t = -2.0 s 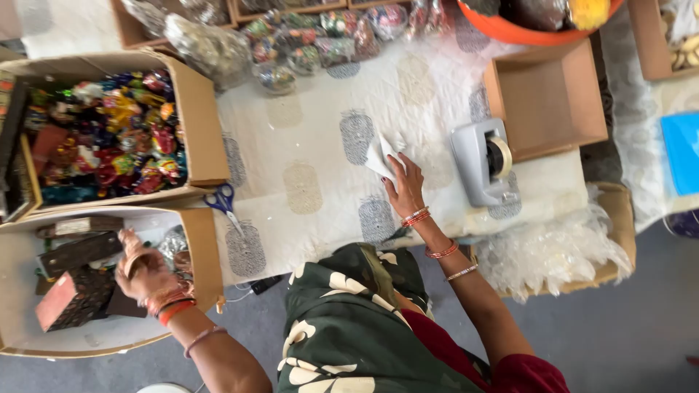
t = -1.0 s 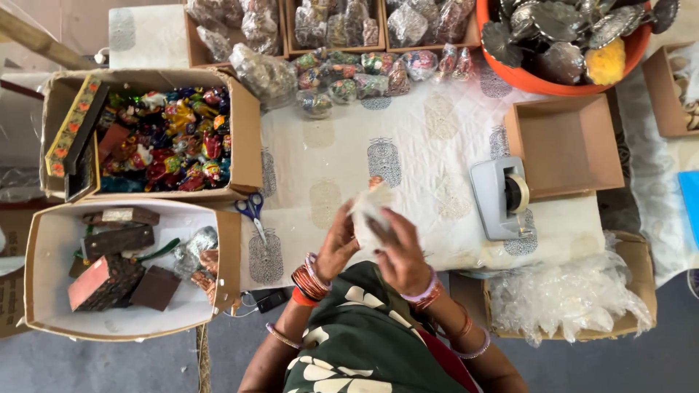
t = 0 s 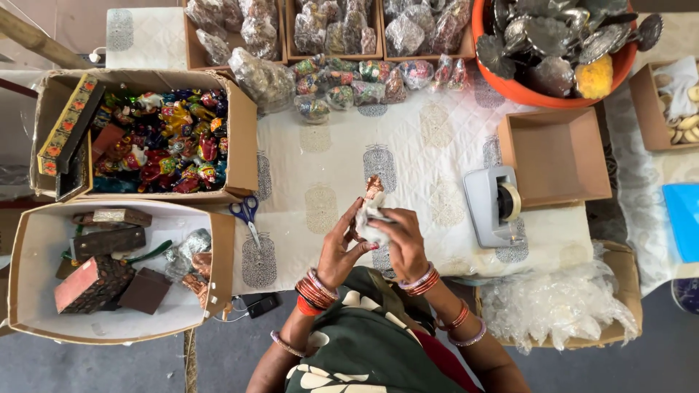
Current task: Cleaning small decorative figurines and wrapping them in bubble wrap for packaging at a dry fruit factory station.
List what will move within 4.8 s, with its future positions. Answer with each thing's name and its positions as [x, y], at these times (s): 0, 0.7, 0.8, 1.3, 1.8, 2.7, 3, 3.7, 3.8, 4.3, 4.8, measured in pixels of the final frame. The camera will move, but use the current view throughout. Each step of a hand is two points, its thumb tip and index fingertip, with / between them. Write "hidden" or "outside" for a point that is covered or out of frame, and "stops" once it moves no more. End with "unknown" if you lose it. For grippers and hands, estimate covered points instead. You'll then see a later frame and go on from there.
copper-colored figurine: [370, 205] [367, 205] [369, 200] [362, 196] [364, 199] [363, 199] [359, 196] [355, 196] [361, 192] [357, 194] [354, 193]
white wiping cloth: [371, 224] [379, 206] [375, 209] [375, 199] [370, 205] [356, 209] [369, 206] [370, 206] [357, 212] [355, 220] [364, 218]
left hand: [376, 246]/[359, 199] [377, 238]/[357, 194] [379, 240]/[360, 193] [369, 235]/[353, 187] [369, 238]/[356, 192] [367, 238]/[357, 202] [367, 233]/[352, 189] [363, 233]/[351, 188] [353, 229]/[352, 188] [343, 219]/[348, 188] [346, 216]/[346, 191]
right hand: [388, 231]/[372, 221] [395, 230]/[380, 208] [396, 230]/[379, 210] [396, 228]/[376, 207] [387, 225]/[368, 212] [380, 228]/[353, 218] [391, 234]/[364, 216] [402, 223]/[380, 203] [388, 230]/[361, 219] [369, 240]/[347, 226] [386, 228]/[367, 218]

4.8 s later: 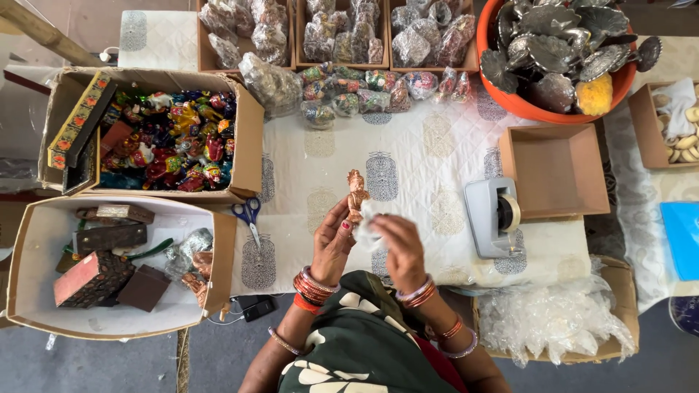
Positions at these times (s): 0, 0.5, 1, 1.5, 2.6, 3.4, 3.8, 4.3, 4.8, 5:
copper-colored figurine: [357, 201] [367, 212] [370, 208] [374, 215] [372, 225] [356, 240] [366, 242] [363, 227] [357, 222] [362, 226]
white wiping cloth: [367, 225] [383, 219] [365, 222] [373, 223] [357, 227] [357, 231] [370, 223] [367, 236] [364, 244] [377, 235]
left hand: [349, 223]/[349, 199] [360, 234]/[360, 208] [361, 235]/[359, 212] [369, 242]/[368, 219] [365, 248]/[364, 229] [335, 229]/[355, 219] [350, 226]/[365, 208] [344, 222]/[360, 203] [336, 217]/[347, 203] [347, 223]/[360, 201]
right hand: [389, 235]/[370, 225] [405, 227]/[388, 202] [391, 237]/[373, 216] [388, 231]/[366, 215] [373, 224]/[366, 213] [384, 233]/[360, 217] [390, 228]/[370, 204] [390, 227]/[373, 209] [378, 240]/[359, 241] [389, 230]/[376, 226]

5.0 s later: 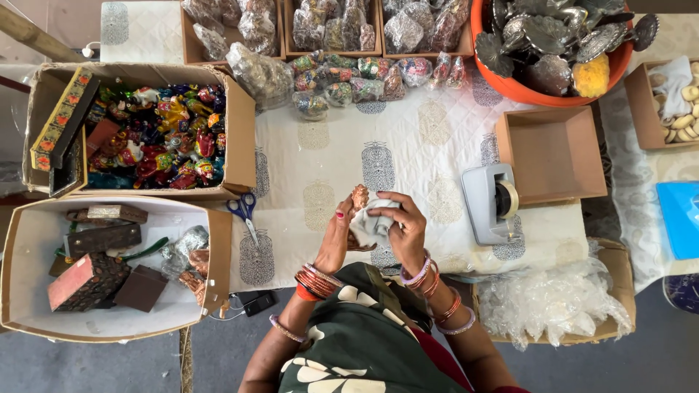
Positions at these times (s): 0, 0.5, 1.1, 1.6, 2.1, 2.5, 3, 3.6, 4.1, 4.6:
copper-colored figurine: [356, 216] [348, 212] [347, 206] [344, 209] [330, 205] [334, 208] [348, 211] [356, 217] [350, 209] [353, 210]
white wiping cloth: [371, 224] [370, 222] [352, 240] [354, 233] [345, 231] [366, 228] [372, 233] [375, 229] [365, 230] [355, 239]
left hand: [340, 214]/[353, 191] [319, 207]/[338, 195] [315, 207]/[337, 183] [318, 224]/[331, 194] [301, 213]/[313, 191] [320, 207]/[316, 191] [343, 205]/[347, 190] [347, 211]/[350, 199] [333, 206]/[349, 202] [343, 212]/[353, 206]
right hand: [384, 219]/[370, 215] [372, 220]/[370, 210] [361, 243]/[350, 239] [370, 231]/[353, 220] [368, 237]/[351, 224] [380, 226]/[365, 218] [368, 229]/[362, 216] [368, 224]/[364, 210] [373, 233]/[363, 212] [369, 236]/[360, 215]

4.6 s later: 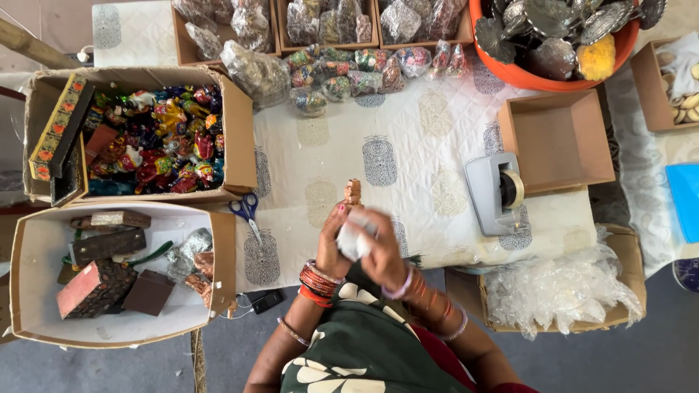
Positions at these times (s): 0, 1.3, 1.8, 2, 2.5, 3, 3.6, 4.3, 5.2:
copper-colored figurine: [352, 207] [357, 227] [352, 225] [346, 210] [343, 207] [350, 207] [350, 212] [345, 210] [352, 211]
white wiping cloth: [354, 237] [367, 204] [361, 207] [339, 237] [343, 234] [349, 230] [376, 221] [362, 227] [367, 233]
left hand: [341, 209]/[352, 202] [345, 211]/[361, 207] [339, 209]/[357, 206] [328, 207]/[351, 209] [320, 202]/[346, 205] [334, 205]/[353, 207] [332, 207]/[349, 197] [339, 207]/[345, 198] [345, 211]/[353, 203]
right hand: [368, 234]/[358, 213] [378, 199]/[368, 179] [377, 208]/[361, 185] [351, 242]/[333, 234] [363, 246]/[339, 234] [352, 239]/[339, 233] [380, 224]/[363, 206] [365, 231]/[355, 222] [362, 231]/[364, 214]

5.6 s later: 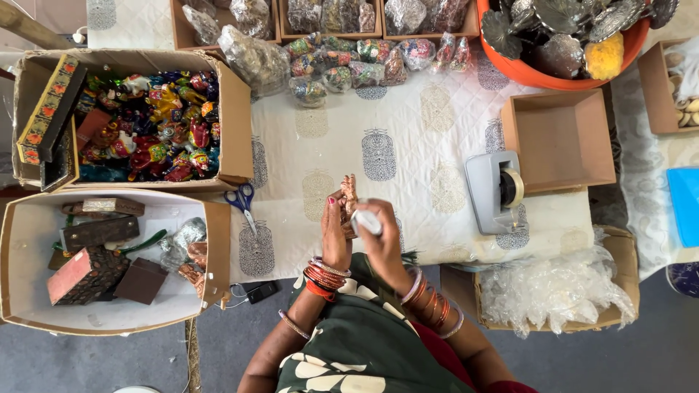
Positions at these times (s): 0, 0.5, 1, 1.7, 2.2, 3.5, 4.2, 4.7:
copper-colored figurine: [348, 204] [341, 201] [334, 202] [333, 203] [326, 200] [343, 203] stops
white wiping cloth: [367, 222] [355, 229] [346, 241] [359, 216] [359, 228] [371, 206] [360, 217] [353, 222]
left hand: [330, 201]/[346, 192] [320, 202]/[337, 191] [313, 205]/[329, 188] [312, 205]/[326, 190] [338, 204]/[321, 191] [341, 204]/[346, 194] [338, 202]/[342, 188] [339, 203]/[341, 187]
right hand: [358, 220]/[357, 205] [354, 230]/[359, 213] [346, 242]/[345, 233] [357, 222]/[354, 216] [361, 221]/[362, 207] [372, 202]/[365, 198] [360, 215]/[356, 207] [360, 224]/[351, 218]

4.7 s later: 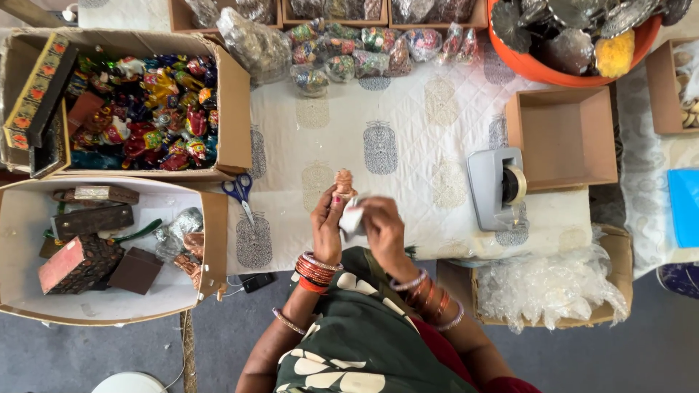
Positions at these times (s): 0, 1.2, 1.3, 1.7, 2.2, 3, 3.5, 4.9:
copper-colored figurine: [344, 194] [362, 228] [360, 229] [364, 232] [353, 234] [355, 231] [356, 230] [360, 202]
white wiping cloth: [353, 218] [385, 202] [378, 207] [383, 194] [372, 218] [373, 215] [380, 210] [379, 211]
left hand: [338, 199]/[341, 183] [359, 207]/[368, 193] [357, 209]/[367, 195] [363, 214]/[371, 203] [356, 218]/[369, 199] [359, 217]/[369, 198] [359, 221]/[368, 195] [356, 202]/[364, 190]
right hand: [360, 220]/[350, 214] [372, 200]/[380, 188] [370, 203]/[376, 190] [384, 191]/[382, 180] [368, 214]/[370, 211] [382, 208]/[373, 206] [380, 206]/[373, 199] [384, 201]/[380, 193]

